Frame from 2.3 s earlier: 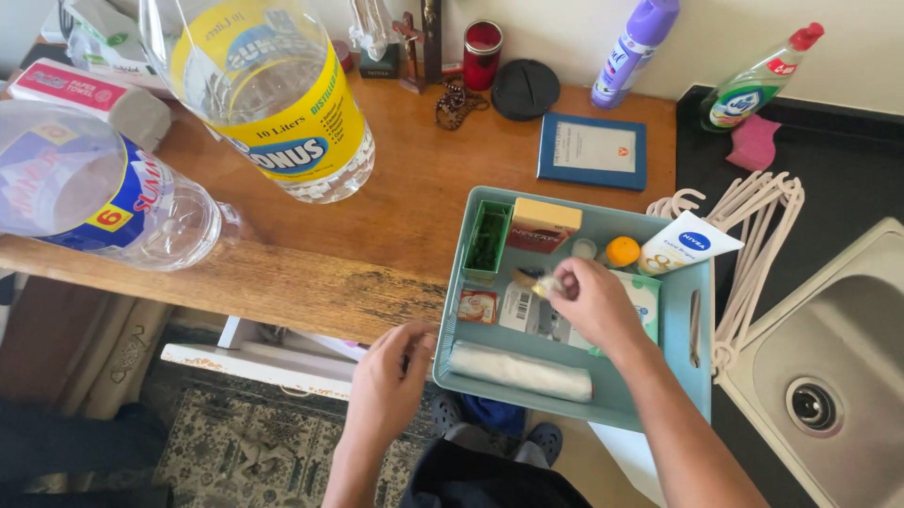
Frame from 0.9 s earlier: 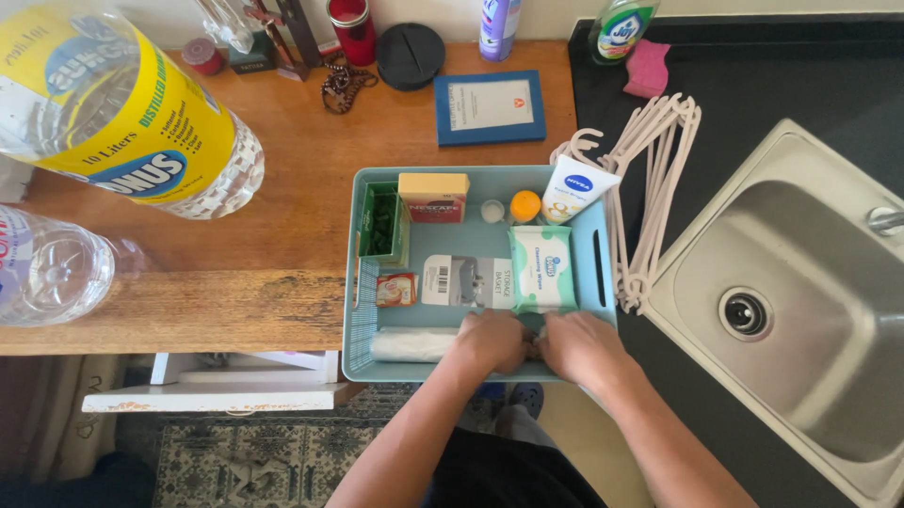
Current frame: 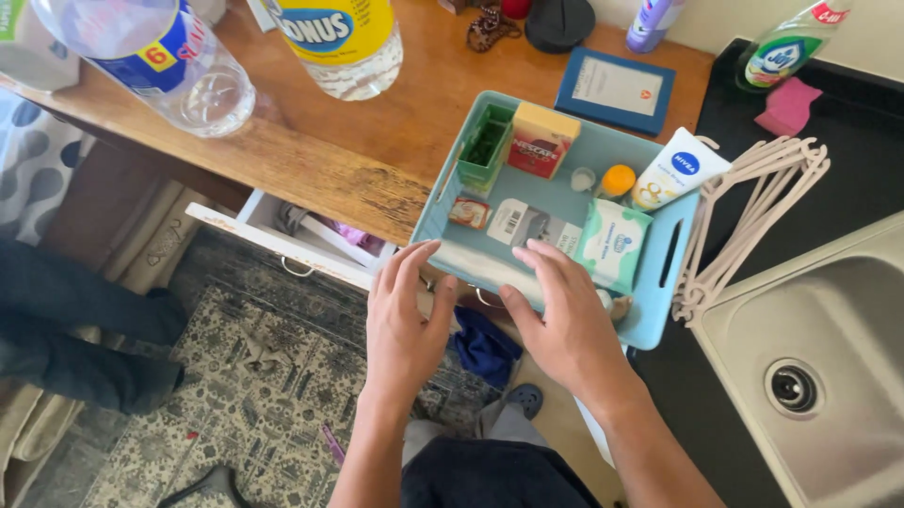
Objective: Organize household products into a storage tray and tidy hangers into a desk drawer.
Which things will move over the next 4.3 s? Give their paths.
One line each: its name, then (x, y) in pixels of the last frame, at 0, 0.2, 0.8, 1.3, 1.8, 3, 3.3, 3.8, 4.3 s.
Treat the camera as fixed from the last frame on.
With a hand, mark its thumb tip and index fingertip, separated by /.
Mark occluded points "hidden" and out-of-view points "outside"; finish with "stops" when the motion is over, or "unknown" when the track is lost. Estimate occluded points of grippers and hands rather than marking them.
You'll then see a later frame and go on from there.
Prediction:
pink paper towel pack: outside outside outside outside outside outside (243, 71) (509, 311) (575, 207)
left hand: (447, 280)/(429, 243) (408, 302)/(386, 259) (246, 282)/(211, 223) outside outside outside (205, 59)/(223, 60) (345, 323)/(397, 234) (497, 216)/(499, 151)
right hand: (503, 291)/(520, 252) (446, 306)/(469, 260) (258, 269)/(288, 218) (136, 66)/(165, 23) outside outside outside (552, 382)/(610, 353) (617, 211)/(672, 210)

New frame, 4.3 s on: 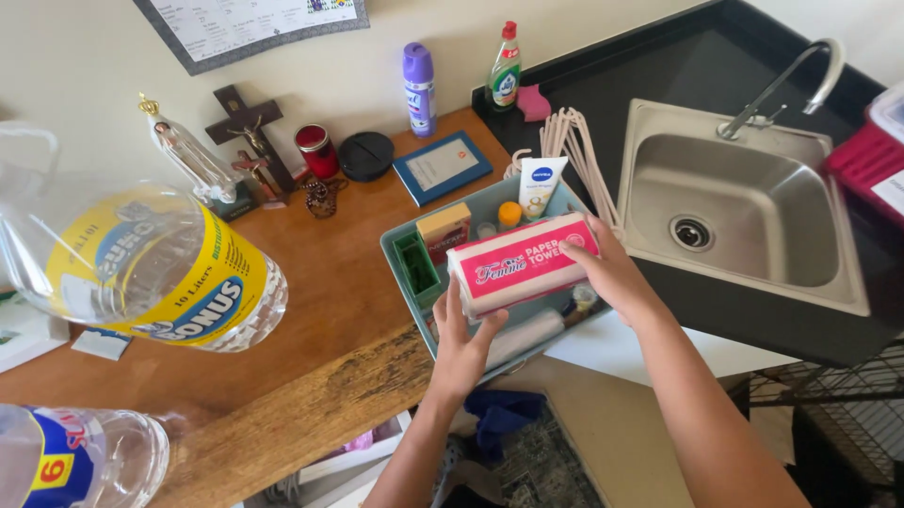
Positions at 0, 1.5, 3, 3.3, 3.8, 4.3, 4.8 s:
pink paper towel pack: (523, 262) (533, 279) (462, 260) (460, 257) (448, 262) (463, 246) (519, 239)
green cleansing wipes packs: (545, 254) (545, 254) (518, 263) (509, 301) (525, 292) (473, 345) (464, 332)
left hand: (502, 314)/(450, 273) (531, 334)/(465, 274) (462, 313)/(387, 283) (462, 309)/(385, 282) (453, 315)/(374, 288) (465, 294)/(391, 268) (505, 271)/(473, 225)
right hand: (567, 242)/(585, 214) (574, 298)/(568, 235) (530, 289)/(510, 228) (532, 310)/(508, 256) (530, 298)/(503, 268) (479, 348)/(452, 311) (506, 344)/(488, 296)

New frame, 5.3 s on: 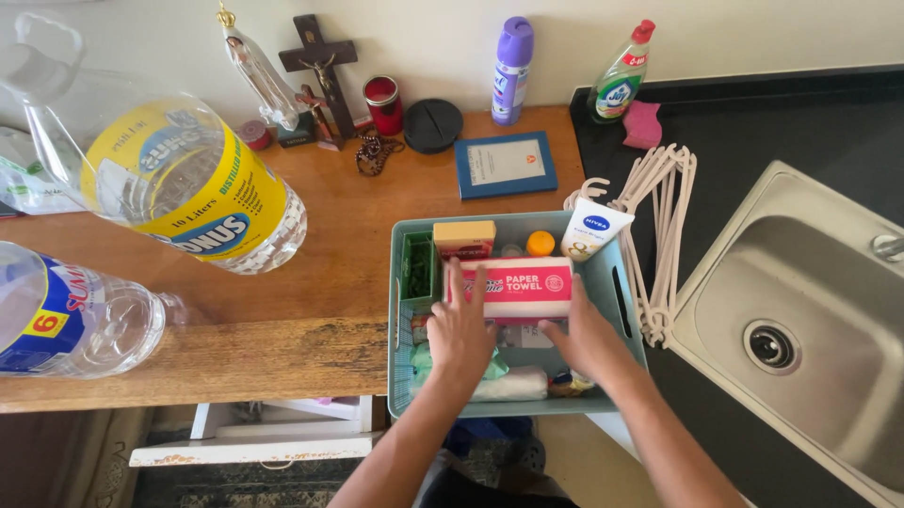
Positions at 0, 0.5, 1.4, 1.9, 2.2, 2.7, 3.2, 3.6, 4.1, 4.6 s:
green cleansing wipes packs: (455, 363) (452, 362) (466, 349) (459, 349) (455, 335) (473, 328) (467, 332) stops
left hand: (495, 333)/(476, 263) (503, 377)/(491, 330) (442, 364)/(451, 334) (433, 378)/(436, 326) (486, 383)/(458, 325) (464, 362)/(454, 308) (457, 363)/(450, 331) (401, 408)/(375, 365) (352, 392)/(334, 351) (380, 351)/(359, 300)
right hand: (540, 328)/(573, 274) (534, 316)/(579, 267) (483, 369)/(480, 326) (492, 371)/(499, 323) (485, 371)/(495, 313) (497, 369)/(501, 319) (477, 367)/(478, 323) (384, 415)/(391, 384) (329, 399)/(334, 371) (365, 366)/(370, 334)

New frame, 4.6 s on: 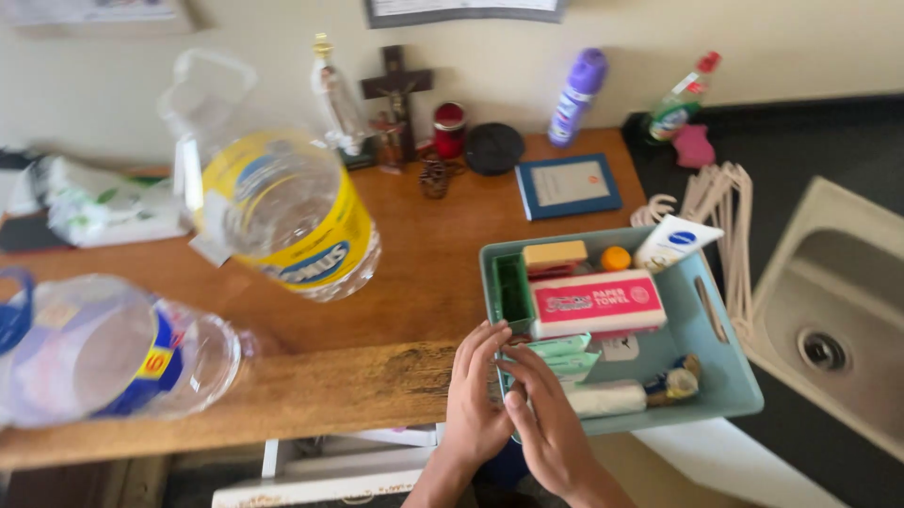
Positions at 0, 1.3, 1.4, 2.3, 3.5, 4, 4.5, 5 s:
purple Lysol spray can: (576, 97) (584, 109) (594, 99) (771, 284) (727, 310) (715, 292) (708, 285) (707, 281)
left hand: (526, 379)/(505, 329) (631, 95)/(616, 65) (647, 82)/(628, 53) (714, 318)/(719, 275) (676, 333)/(677, 294) (675, 332)/(669, 290) (670, 338)/(666, 265) (674, 336)/(666, 265)
right hand: (513, 394)/(506, 362) (766, 329)/(753, 306) (768, 314)/(757, 287) (803, 293)/(835, 233) (773, 330)/(761, 268) (735, 305)/(760, 245) (734, 303)/(733, 251) (718, 294)/(727, 247)

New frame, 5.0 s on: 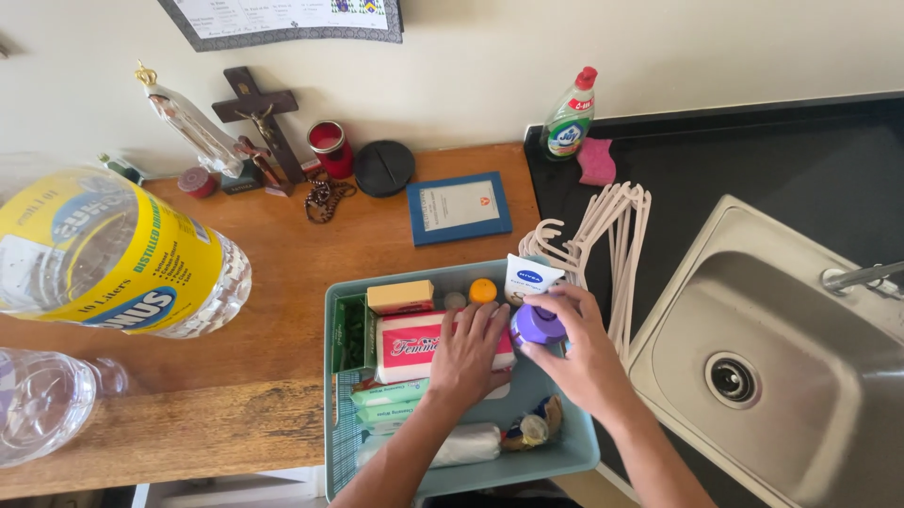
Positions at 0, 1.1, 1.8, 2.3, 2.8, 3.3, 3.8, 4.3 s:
left hand: (511, 378)/(501, 304) (536, 351)/(520, 298) (503, 365)/(505, 302) (507, 372)/(505, 306) (349, 402)/(306, 363) (347, 405)/(323, 353) (344, 400)/(314, 350) (376, 495)/(339, 455)
right hand: (521, 347)/(530, 297) (539, 269)/(521, 257) (524, 337)/(554, 283) (521, 339)/(563, 279) (539, 363)/(567, 318) (562, 363)/(572, 319) (498, 424)/(510, 399) (496, 427)/(512, 395)

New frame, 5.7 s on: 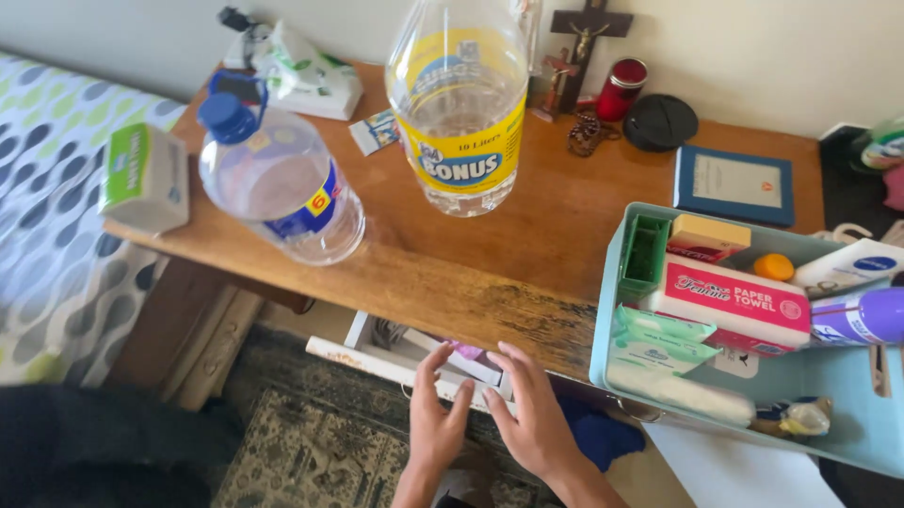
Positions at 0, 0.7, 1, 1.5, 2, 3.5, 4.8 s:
teal plastic storage tray: (756, 346) (756, 346) (753, 345) (753, 358) outside outside (834, 415)
left hand: (472, 380)/(447, 343) (580, 352)/(583, 335) (624, 325)/(621, 295) (624, 313)/(627, 297) (737, 375)/(711, 379) outside (723, 362)/(703, 316)
right hand: (486, 391)/(495, 354) (793, 393)/(808, 381) (898, 408)/outside outside/(885, 379) outside outside outside

